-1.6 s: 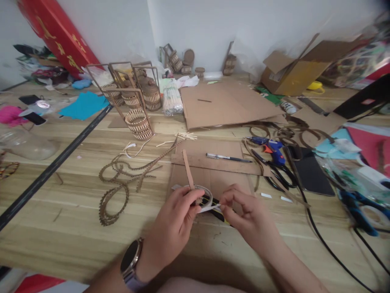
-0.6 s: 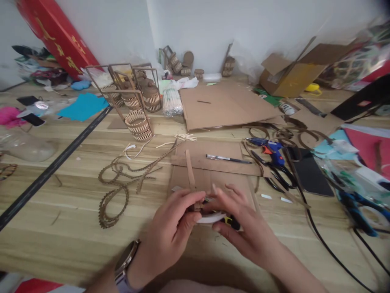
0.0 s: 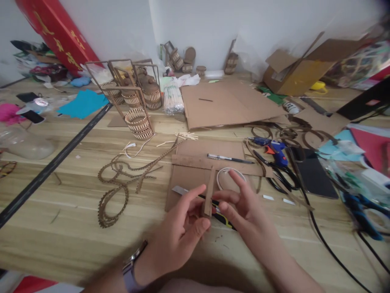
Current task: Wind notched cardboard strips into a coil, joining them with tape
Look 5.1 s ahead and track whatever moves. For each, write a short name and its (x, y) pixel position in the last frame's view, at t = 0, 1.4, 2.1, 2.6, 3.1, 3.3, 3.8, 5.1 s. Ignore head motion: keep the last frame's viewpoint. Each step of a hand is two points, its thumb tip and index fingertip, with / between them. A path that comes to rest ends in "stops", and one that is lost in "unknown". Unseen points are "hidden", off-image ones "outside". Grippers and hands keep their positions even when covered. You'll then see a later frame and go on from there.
coiled notched cardboard strip: (207, 211) (210, 215) (208, 215) (207, 214) (207, 212) (207, 212) (208, 215) (212, 221)
small white piece of tape: (231, 172) (232, 172) (239, 202) (215, 218) (214, 215) (214, 215) (214, 217) hidden
left hand: (205, 218)/(203, 189) (213, 222)/(209, 215) (214, 224)/(215, 219) (214, 224)/(215, 214) (212, 225)/(210, 203) (213, 224)/(210, 202) (214, 224)/(208, 197) (218, 230)/(215, 222)
right hand: (220, 199)/(230, 170) (217, 207)/(232, 172) (241, 200)/(239, 199) (218, 215)/(218, 219) (214, 215)/(215, 216) (214, 214)/(214, 214) (214, 218)/(214, 218) (220, 231)/(219, 232)

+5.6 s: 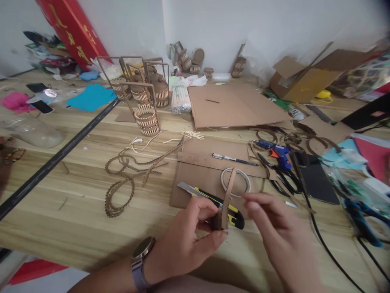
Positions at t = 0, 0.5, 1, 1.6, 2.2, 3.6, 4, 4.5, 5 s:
coiled notched cardboard strip: (221, 220) (221, 223) (221, 222) (219, 219) (217, 217) (215, 216) (216, 216) (214, 212) (218, 213)
left hand: (225, 234)/(216, 216) (224, 237)/(222, 220) (224, 236)/(228, 232) (224, 231)/(223, 232) (221, 223)/(216, 225) (214, 223)/(206, 232) (212, 223)/(207, 235) (211, 221)/(210, 231) (212, 226)/(223, 216)
right hand: (246, 206)/(244, 199) (226, 216)/(229, 222) (228, 218)/(228, 226) (224, 218)/(226, 218) (226, 217)/(218, 219) (223, 215)/(220, 221) (221, 212)/(225, 211) (221, 217)/(216, 220) (218, 217)/(218, 230)

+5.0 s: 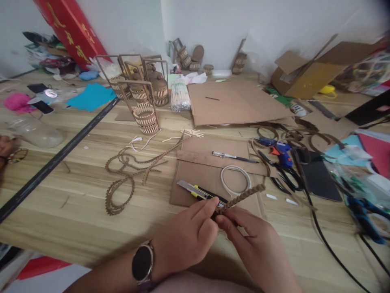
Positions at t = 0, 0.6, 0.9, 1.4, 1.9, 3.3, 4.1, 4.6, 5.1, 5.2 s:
coiled notched cardboard strip: (218, 211) (216, 208) (215, 207) (210, 203) (214, 208) (219, 214) (216, 209) stops
left hand: (211, 223)/(222, 214) (214, 211)/(217, 202) (215, 211)/(216, 202) (216, 203)/(212, 197) (218, 208)/(214, 202) (213, 215)/(216, 214) (214, 213)/(219, 213) (206, 217)/(213, 217) (213, 212)/(216, 213) (210, 212)/(215, 212)
right hand: (218, 215)/(217, 227) (219, 212)/(218, 224) (217, 211)/(218, 225) (215, 216)/(215, 215) (219, 215)/(220, 215) (223, 215)/(221, 222) (219, 212)/(224, 228) (217, 213)/(213, 216) (218, 213)/(216, 215) (220, 213)/(215, 211)

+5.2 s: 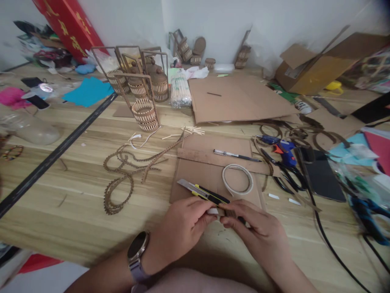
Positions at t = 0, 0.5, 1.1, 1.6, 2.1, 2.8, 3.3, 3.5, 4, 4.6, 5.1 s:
coiled notched cardboard strip: (216, 212) (216, 211) (218, 217) (218, 210) (213, 212) (212, 213) (212, 214) (212, 214) (213, 215) (213, 213) (215, 220)
small white piece of tape: (213, 211) (213, 211) (217, 217) (222, 208) (219, 212) (219, 210) (218, 209) (218, 209) (219, 210) hidden hidden
left hand: (212, 212)/(217, 213) (202, 213)/(214, 208) (206, 215)/(218, 215) (212, 218)/(222, 201) (219, 223)/(222, 204) (215, 219)/(217, 203) (214, 220)/(216, 204) (215, 220)/(217, 204) (214, 219)/(219, 205) (212, 217)/(217, 203) (211, 222)/(222, 209)
right hand: (222, 214)/(216, 211) (217, 214)/(214, 216) (219, 218)/(214, 225) (215, 212)/(225, 231) (219, 220)/(224, 225) (226, 218)/(218, 220) (225, 217)/(219, 221) (225, 218)/(220, 222) (226, 217)/(220, 222) (227, 214)/(223, 224) (281, 200)/(282, 200)

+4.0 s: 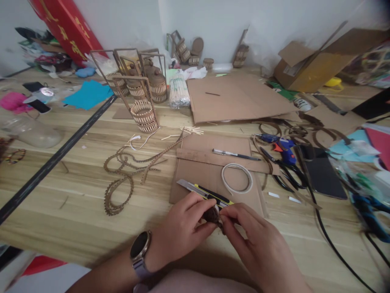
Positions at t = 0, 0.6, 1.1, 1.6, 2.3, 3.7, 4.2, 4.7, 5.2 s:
coiled notched cardboard strip: (212, 214) (212, 213) (214, 219) (213, 218) (212, 211) (215, 223) (216, 226) (217, 225) (218, 235)
small white piece of tape: (218, 209) hidden hidden (285, 230) stops
left hand: (213, 218)/(218, 204) (211, 216)/(216, 202) (210, 222)/(221, 208) (213, 222)/(220, 208) (213, 217)/(216, 199) (216, 225)/(205, 215) (219, 229)/(212, 223) (213, 222)/(224, 213) (219, 243)/(223, 244)
right hand: (225, 217)/(219, 222) (226, 213)/(222, 224) (280, 198)/(282, 199) unknown

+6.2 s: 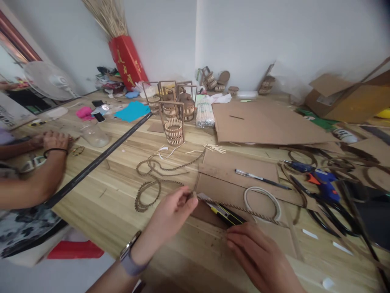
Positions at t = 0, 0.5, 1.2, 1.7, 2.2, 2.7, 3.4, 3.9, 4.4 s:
coiled notched cardboard strip: (190, 197) (184, 185) (218, 284) (224, 284) (232, 285) (217, 212) (240, 232) (235, 233) (235, 235)
long notched cardboard strip: (230, 206) (236, 206) (222, 231) (241, 242) (278, 261) (287, 260) (315, 256) (298, 254) (293, 252)
left hand: (197, 196)/(192, 188) (190, 190)/(189, 180) outside/(244, 270) unknown
right hand: (230, 242)/(224, 240) (229, 244)/(222, 245) (240, 236)/(228, 233) (252, 216)/(239, 204) (250, 217)/(246, 235) (260, 224)/(237, 217) (266, 228)/(264, 224) (247, 232)/(247, 235) (242, 235)/(244, 236)

